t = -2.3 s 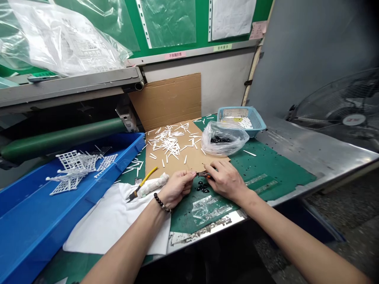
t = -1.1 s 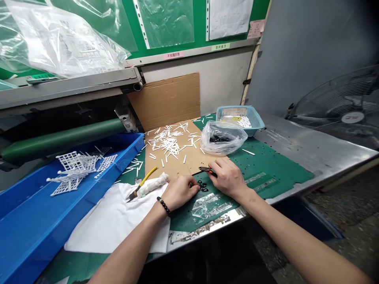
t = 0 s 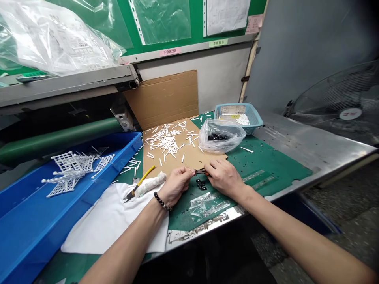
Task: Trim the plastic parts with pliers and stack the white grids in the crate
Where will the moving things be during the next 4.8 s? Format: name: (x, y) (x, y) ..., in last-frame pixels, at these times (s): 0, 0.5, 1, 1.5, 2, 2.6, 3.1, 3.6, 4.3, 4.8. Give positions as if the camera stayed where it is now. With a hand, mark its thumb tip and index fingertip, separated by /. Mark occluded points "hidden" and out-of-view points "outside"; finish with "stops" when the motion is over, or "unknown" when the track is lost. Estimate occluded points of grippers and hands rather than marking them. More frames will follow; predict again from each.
left hand: (198, 171)/(190, 177) (190, 171)/(186, 175) (191, 170)/(191, 175) (194, 178)/(197, 180) (195, 179)/(197, 181) (192, 174)/(192, 170) (196, 171)/(193, 169) (196, 172)/(193, 170) (195, 173)/(193, 170) (196, 175)/(195, 173)

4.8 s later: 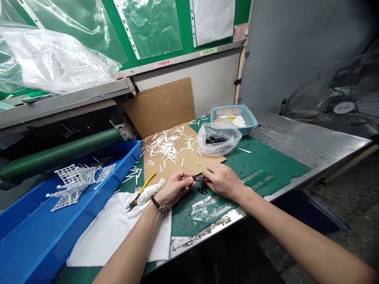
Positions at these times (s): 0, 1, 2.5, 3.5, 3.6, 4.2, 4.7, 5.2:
dark-handled cutting pliers: (201, 177) (205, 171) (201, 177) (201, 176) (201, 176) (200, 176) (199, 177) (201, 179)
left hand: (195, 180)/(195, 178) (197, 187)/(198, 187) (195, 181)/(195, 177) stops
right hand: (208, 178)/(207, 178) (206, 172)/(209, 173) (206, 179)/(205, 176) (204, 179)/(205, 176) (205, 179)/(205, 176) (205, 179)/(202, 172) (205, 180)/(203, 174) (207, 178)/(208, 179)

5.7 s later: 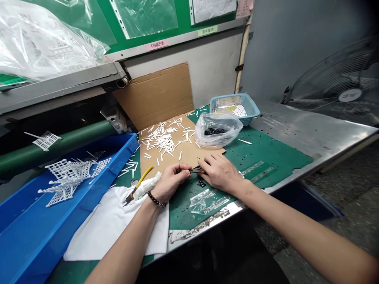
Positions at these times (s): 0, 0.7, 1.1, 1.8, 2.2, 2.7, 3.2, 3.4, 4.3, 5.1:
dark-handled cutting pliers: (198, 170) (198, 173) (199, 172) (204, 163) (205, 165) (217, 155) (199, 165) (197, 165) (196, 168) (196, 170)
left hand: (192, 173)/(191, 169) (193, 176)/(192, 174) (193, 174)/(193, 171) (185, 173)/(189, 168) (199, 177)/(198, 184) (197, 183)/(198, 186) (185, 167)/(180, 172) (187, 168)/(183, 171) (189, 173)/(183, 176) (190, 173)/(184, 177)
right hand: (201, 173)/(201, 166) (201, 174)/(202, 169) (204, 171)/(206, 172) (211, 163)/(207, 161) (213, 161)/(211, 163) (229, 154)/(220, 152) (207, 166)/(196, 160) (206, 165)/(196, 160) (205, 165)/(197, 163) (204, 166)/(203, 170)

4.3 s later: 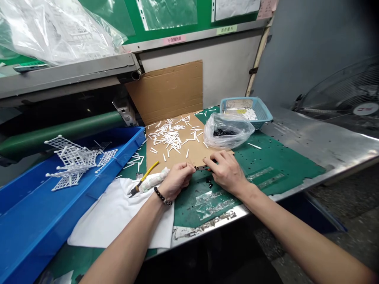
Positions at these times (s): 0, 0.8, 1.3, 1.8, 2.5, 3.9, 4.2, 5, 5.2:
dark-handled cutting pliers: (204, 167) (203, 169) (211, 159) (209, 160) (203, 165) (209, 160) (209, 160) (203, 164) (203, 165)
left hand: (197, 171)/(191, 174) (198, 171)/(192, 174) (192, 167)/(191, 169) (209, 181)/(210, 183) (196, 166)/(195, 168) (200, 171)/(200, 176) (210, 177)/(208, 182) (197, 164)/(195, 169) (199, 163)/(197, 172)
right hand: (212, 165)/(205, 163) (212, 166)/(210, 170) (214, 160)/(213, 161) (213, 161)/(212, 162) (212, 166)/(206, 163) (213, 160)/(212, 163) (213, 160)/(212, 162) (210, 163)/(206, 160) (210, 163)/(206, 161)

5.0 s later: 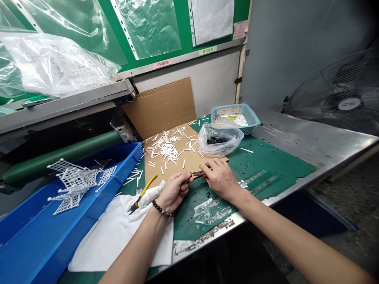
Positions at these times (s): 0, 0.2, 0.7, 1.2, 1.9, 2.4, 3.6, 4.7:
small black plastic ring: hidden hidden hidden (209, 195) (209, 195) (209, 195) (192, 175) (192, 178)
left hand: (192, 174)/(191, 179) (193, 174)/(193, 182) (196, 178)/(193, 182) (190, 176)/(189, 180) (194, 177)/(192, 182) (204, 185)/(204, 190) (193, 174)/(187, 182) (194, 177)/(186, 184)
right hand: (206, 172)/(202, 170) (206, 172)/(202, 170) (207, 174)/(206, 176) (206, 171)/(203, 170) (206, 173)/(206, 176) (209, 169)/(208, 171) (206, 172)/(202, 170) (206, 174)/(205, 178)

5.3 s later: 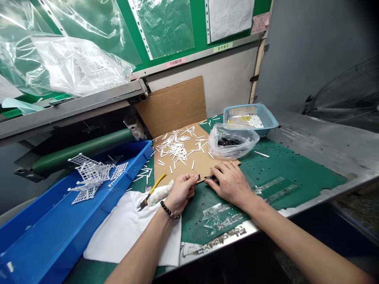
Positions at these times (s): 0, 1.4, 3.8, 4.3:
dark-handled cutting pliers: (211, 178) hidden (204, 194) hidden
left hand: (200, 176)/(194, 184) (224, 140)/(230, 134) (60, 207)/(79, 199) (131, 160)/(123, 163)
right hand: (208, 180)/(213, 176) (210, 182)/(212, 181) (156, 206)/(156, 204) unknown

